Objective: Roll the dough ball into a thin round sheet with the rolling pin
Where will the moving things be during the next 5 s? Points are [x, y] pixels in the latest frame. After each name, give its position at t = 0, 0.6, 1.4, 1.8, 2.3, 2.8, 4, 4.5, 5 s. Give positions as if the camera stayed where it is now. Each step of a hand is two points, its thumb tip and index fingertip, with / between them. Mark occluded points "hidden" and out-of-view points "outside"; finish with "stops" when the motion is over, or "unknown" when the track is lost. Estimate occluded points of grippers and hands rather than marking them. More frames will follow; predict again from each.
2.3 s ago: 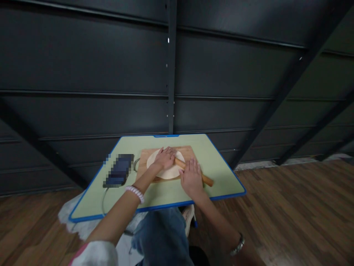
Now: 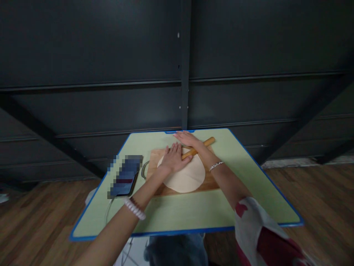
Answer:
wooden rolling pin: [194, 151] [200, 155] [202, 181] [200, 180] [194, 172] [186, 164] [184, 162] [192, 166] [195, 173]
left hand: [191, 156]/[181, 146] [192, 158]/[180, 147] [185, 171]/[182, 158] [182, 177]/[178, 167] [176, 181]/[174, 167] [186, 177]/[176, 159] [188, 178]/[183, 159] [193, 178]/[185, 160] [183, 174]/[193, 166]
right hand: [176, 136]/[174, 134] [186, 139]/[190, 136] [189, 180]/[196, 166] [207, 188]/[204, 177] [208, 173]/[200, 166] [199, 148]/[196, 142] [189, 143]/[187, 141] [214, 165]/[211, 157] [220, 183]/[218, 177]

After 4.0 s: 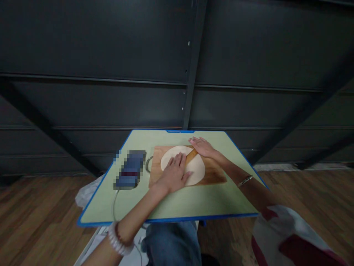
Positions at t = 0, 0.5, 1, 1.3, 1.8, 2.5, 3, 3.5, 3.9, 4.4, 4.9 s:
wooden rolling pin: [187, 160] [194, 163] [197, 169] [198, 168] [201, 173] [193, 174] [196, 174] [203, 172] [206, 169] [199, 178] [188, 180]
left hand: [191, 173]/[187, 156] [196, 174]/[188, 157] [187, 170]/[195, 163] [190, 169]/[194, 161] [200, 163]/[202, 158] [198, 171]/[196, 162] [200, 171]/[203, 164] [216, 167]/[214, 160] [219, 166]/[217, 160] [198, 171]/[202, 163] [179, 180]/[182, 166]
right hand: [191, 142]/[189, 141] [214, 163]/[211, 156] [220, 179]/[218, 174] [214, 176]/[215, 168] [210, 200]/[208, 185] [188, 209]/[175, 196] [199, 211]/[187, 203] [217, 203]/[210, 192] [227, 189]/[223, 182] [215, 201]/[212, 188] [203, 204]/[200, 187]

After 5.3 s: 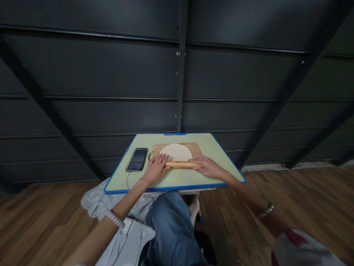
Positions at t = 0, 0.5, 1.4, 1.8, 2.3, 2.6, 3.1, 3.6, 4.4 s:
wooden rolling pin: [182, 165] [174, 158] [174, 152] [174, 150] [174, 150] [171, 152] [173, 153] [171, 155] [172, 161]
left hand: [169, 167]/[169, 156] [169, 164]/[161, 154] [171, 138]/[169, 138] [177, 135]/[177, 135] [174, 135]/[174, 135] [171, 140]/[168, 138] [169, 144]/[165, 139] [166, 151]/[163, 148] [173, 173]/[170, 159]
right hand: [193, 168]/[187, 161] [188, 156]/[184, 151] [178, 148]/[180, 144] [179, 149]/[181, 144] [178, 149]/[180, 144] [178, 148]/[178, 144] [176, 148]/[178, 144] stops

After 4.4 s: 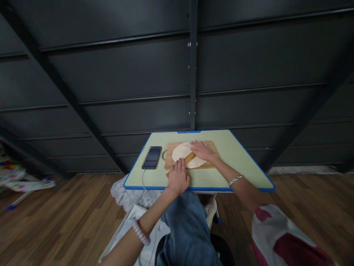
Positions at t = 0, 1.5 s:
wooden rolling pin: [185, 160] [218, 148]
left hand: [187, 173]/[183, 158] [194, 168]/[195, 156]
right hand: [191, 148]/[190, 144] [230, 165]/[229, 169]

